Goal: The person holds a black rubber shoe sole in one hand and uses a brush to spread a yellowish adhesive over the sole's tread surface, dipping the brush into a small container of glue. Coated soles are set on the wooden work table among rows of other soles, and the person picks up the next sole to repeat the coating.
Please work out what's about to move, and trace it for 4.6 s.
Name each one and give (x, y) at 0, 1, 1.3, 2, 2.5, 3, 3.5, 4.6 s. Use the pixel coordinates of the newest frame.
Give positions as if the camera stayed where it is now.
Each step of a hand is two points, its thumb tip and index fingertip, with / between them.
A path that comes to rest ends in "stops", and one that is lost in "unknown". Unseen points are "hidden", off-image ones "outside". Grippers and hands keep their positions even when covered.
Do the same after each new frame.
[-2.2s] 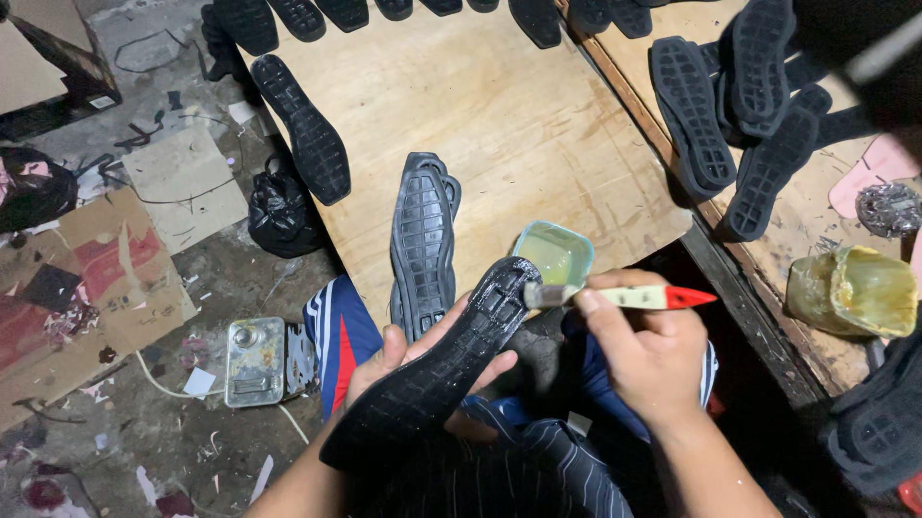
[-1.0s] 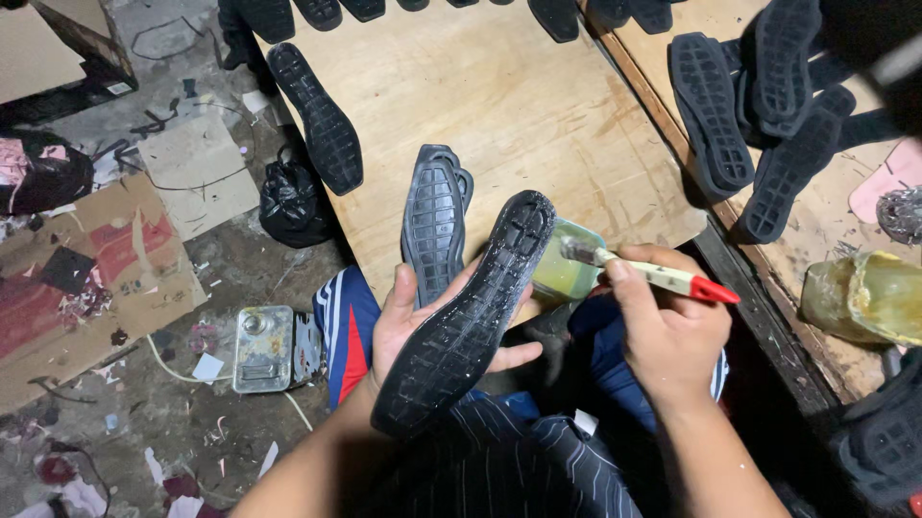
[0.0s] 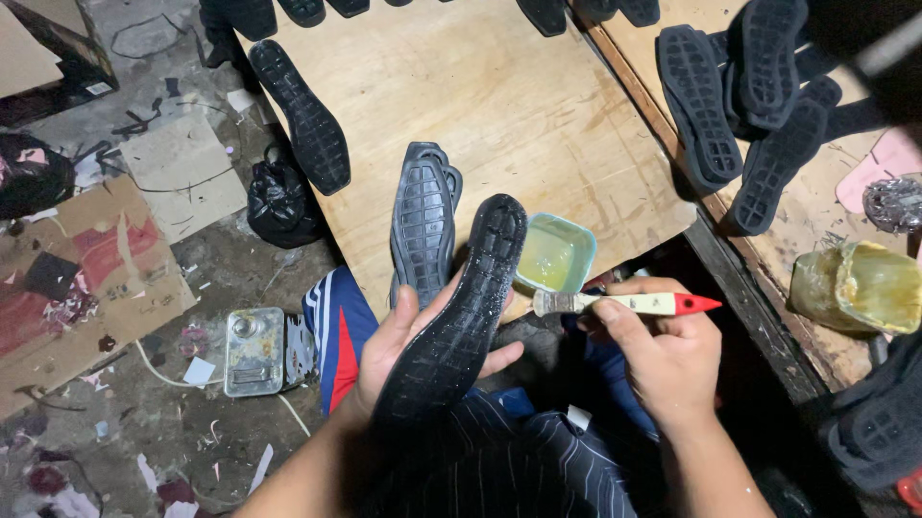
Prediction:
red-tipped glue brush: (627, 304) (584, 319) (591, 355) (531, 393) (536, 421) (608, 304) (587, 290) (601, 299)
black rubber shoe sole: (457, 319) (483, 273) (487, 243) (494, 230) (501, 247) (505, 295) (477, 331) (450, 366)
left hand: (398, 284)/(488, 266) (397, 219)/(505, 207) (397, 201)/(505, 180) (404, 191)/(508, 164) (418, 200)/(520, 179) (424, 244)/(535, 224) (386, 278)/(511, 266) (339, 288)/(477, 312)
right hand: (601, 308)/(605, 295) (555, 336)/(562, 312) (559, 362)/(566, 336) (505, 410)/(506, 387) (501, 430)/(509, 394) (566, 309)/(580, 282) (556, 301)/(569, 274) (570, 346)/(559, 237)

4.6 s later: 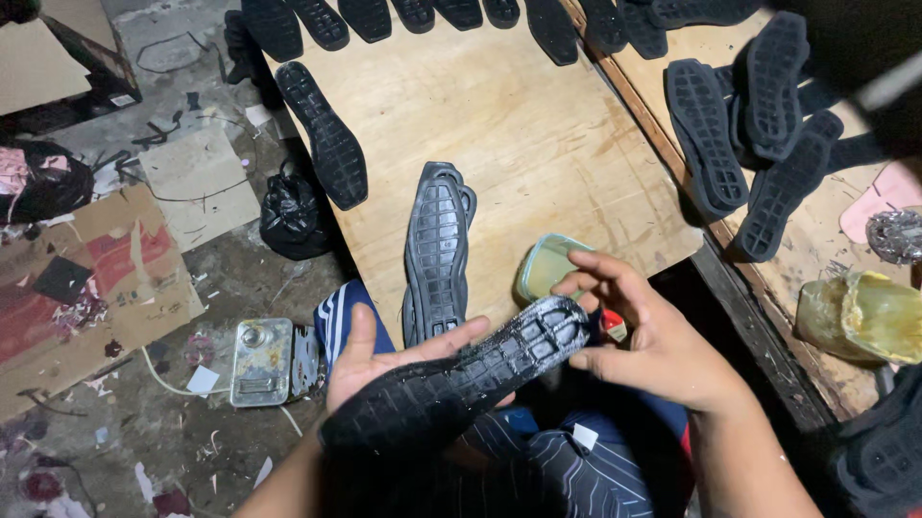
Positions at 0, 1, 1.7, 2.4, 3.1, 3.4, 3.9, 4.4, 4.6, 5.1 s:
red-tipped glue brush: (611, 319) (458, 177) (411, 156) (448, 308) (603, 283) (581, 274) (639, 304) (650, 330) (635, 325) (636, 345)
black rubber shoe sole: (461, 381) (410, 141) (371, 116) stops
black rubber shoe sole: (436, 259) (436, 259) (436, 259) (436, 259) (440, 279) (396, 303) (394, 423) (477, 431) (504, 435) (499, 416)
left hand: (353, 301)/(486, 329) (333, 126)/(374, 143) (384, 277)/(369, 252) (418, 287)/(396, 257) (471, 352)/(434, 306) (386, 340)/(337, 296) (336, 327)/(411, 322) (456, 402)/(495, 328) (475, 413)/(512, 327) (469, 410)/(499, 318)
right hand: (579, 366)/(570, 257) (437, 194)/(476, 148) (400, 182)/(429, 144) (451, 317)/(446, 267) (596, 288)/(603, 271) (569, 277)/(578, 266) (639, 311)/(629, 295) (632, 333)/(633, 310) (612, 328)/(616, 307) (606, 339)/(618, 326)

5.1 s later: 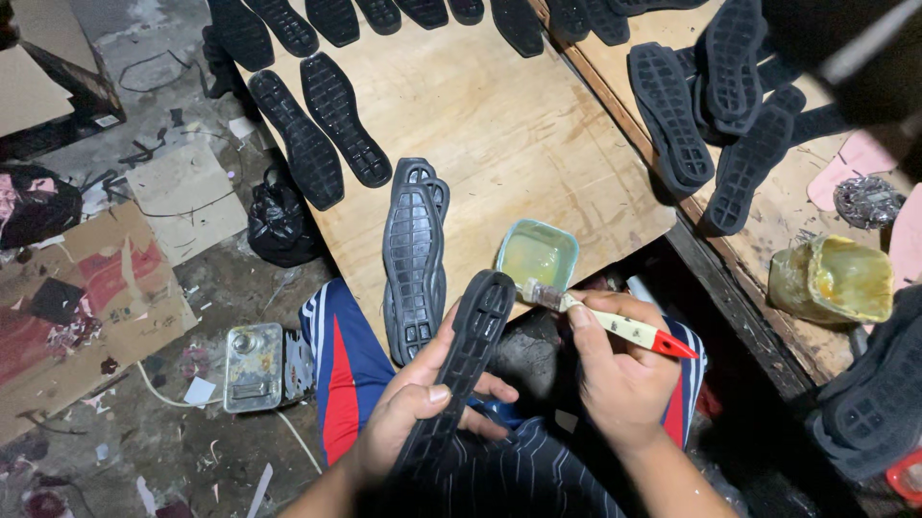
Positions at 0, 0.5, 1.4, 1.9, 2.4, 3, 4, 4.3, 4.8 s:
red-tipped glue brush: (608, 321) (602, 317) (602, 305) (592, 310) (559, 355) (579, 258) (573, 333) (587, 310) (548, 359)
black rubber shoe sole: (452, 381) (464, 377) (436, 383) (427, 382) (425, 377) (397, 366) (424, 348) (423, 358) (421, 337)
left hand: (444, 391)/(475, 304) (456, 396)/(482, 308) (438, 385)/(469, 306) (425, 376)/(471, 297) (421, 364)/(466, 298) (383, 341)/(435, 299) (392, 372)/(471, 282) (392, 377)/(473, 290) (395, 347)/(467, 277)
right hand: (579, 317)/(589, 303) (575, 316)/(584, 301) (570, 304)/(581, 291) (568, 313)/(569, 303) (524, 357)/(524, 342) (565, 264)/(567, 253) (568, 336)/(562, 319) (572, 318)/(572, 303) (534, 373)/(532, 352)

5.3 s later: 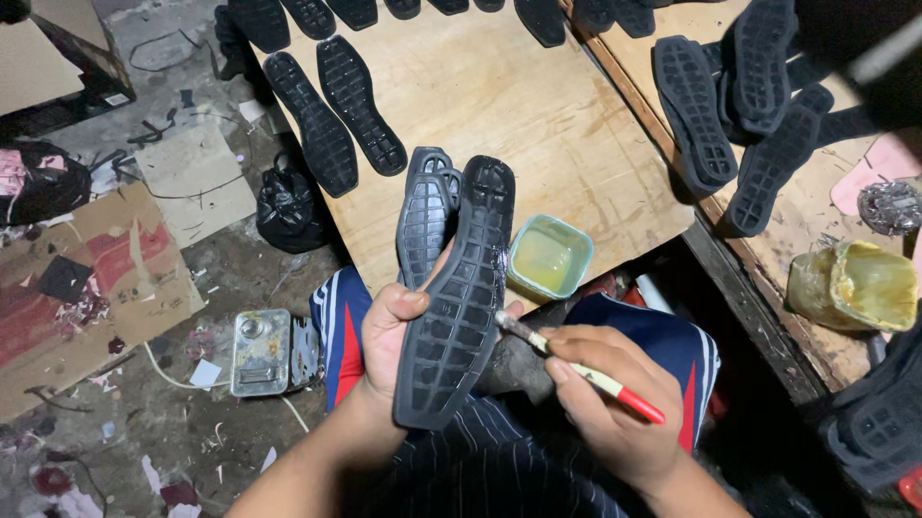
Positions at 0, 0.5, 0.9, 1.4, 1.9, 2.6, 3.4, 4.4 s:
red-tipped glue brush: (579, 368) (585, 356) (571, 386) (547, 415) (548, 440) (550, 421) (630, 297) (610, 319)
black rubber shoe sole: (458, 298) (473, 291) (469, 259) (468, 252) (467, 227) (497, 251) (444, 234) (484, 277)
left hand: (413, 299)/(484, 229) (430, 300)/(498, 225) (419, 273)/(479, 191) (423, 262)/(472, 176) (423, 240)/(461, 156) (454, 249)/(517, 189) (378, 239)/(447, 180) (412, 255)/(481, 208)
right hand: (555, 365)/(561, 343) (560, 363)/(560, 343) (549, 386)/(555, 359) (523, 415)/(522, 390) (521, 445)/(529, 416) (534, 430)/(521, 409) (607, 303)/(607, 282) (609, 321)/(608, 299)

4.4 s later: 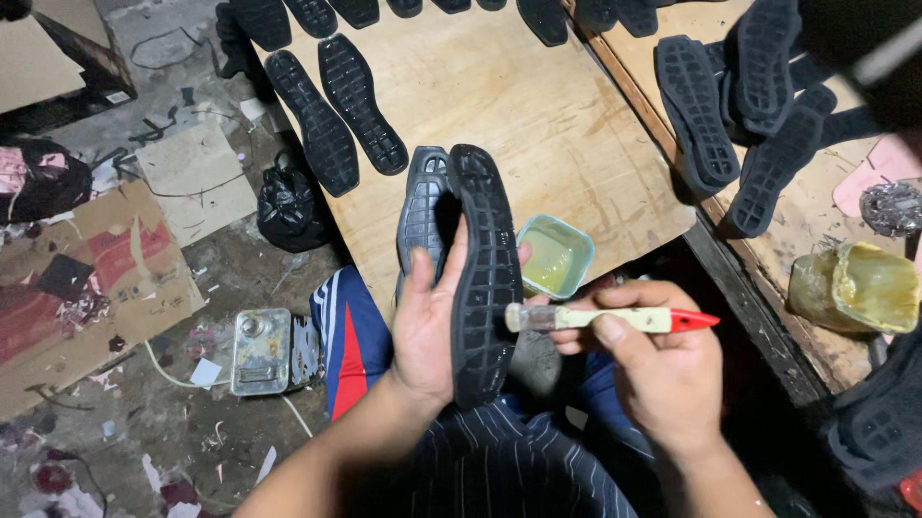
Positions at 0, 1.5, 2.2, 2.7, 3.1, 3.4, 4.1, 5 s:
red-tipped glue brush: (611, 319) (532, 382) (580, 353) (570, 340) (658, 316) (616, 301) (612, 288) (528, 362)
black rubber shoe sole: (486, 278) (481, 317) (471, 344) (475, 333) (459, 349) (459, 368) (453, 345) (465, 265)
left hand: (413, 255)/(482, 208) (382, 272)/(500, 246) (381, 294)/(510, 285) (400, 288)/(510, 268) (377, 302)/(509, 295) (381, 328)/(513, 312) (383, 309)/(498, 286) (376, 223)/(472, 182)
right hand: (610, 322)/(609, 300) (522, 395)/(518, 379) (567, 361)/(563, 341) (550, 349)/(552, 330) (633, 321)/(634, 305) (597, 302)/(604, 283) (587, 294)/(591, 277) (503, 370)/(511, 350)

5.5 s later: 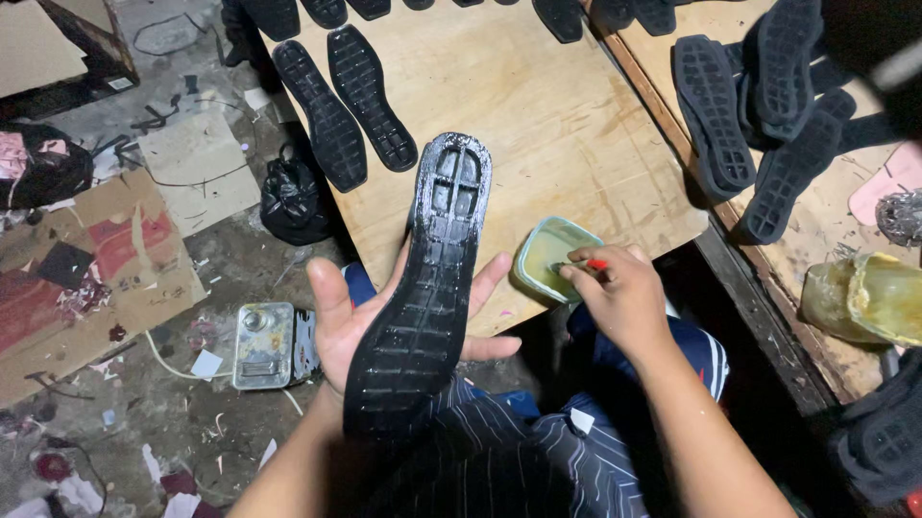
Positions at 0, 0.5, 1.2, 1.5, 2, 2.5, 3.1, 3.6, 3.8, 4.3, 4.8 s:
red-tipped glue brush: (583, 265) (623, 306) (554, 333) (573, 300) (531, 380) (502, 387) (553, 360) (603, 317) (592, 310) (657, 278) (633, 287)
black rubber shoe sole: (425, 292) (431, 329) (475, 281) (493, 283) (481, 236) (480, 228) (467, 241) (468, 287) (472, 305) (456, 344) (445, 375)
left hand: (305, 264)/(441, 210) (356, 279)/(457, 255) (397, 224)/(495, 196) (423, 228)/(512, 203) (400, 181)/(485, 143) (397, 172)/(485, 132) (383, 191)/(471, 149) (384, 232)/(488, 205) (390, 240)/(498, 223) (385, 284)/(490, 269) (381, 315)/(494, 301)
right hand: (565, 273)/(573, 260) (624, 294)/(606, 286) (516, 355)/(519, 337) (532, 312)/(538, 291) (500, 389)/(502, 369) (489, 399)/(482, 377) (530, 361)/(538, 340) (566, 328)/(575, 310) (571, 309)/(578, 291) (626, 280)/(631, 266) (624, 280)/(631, 264)

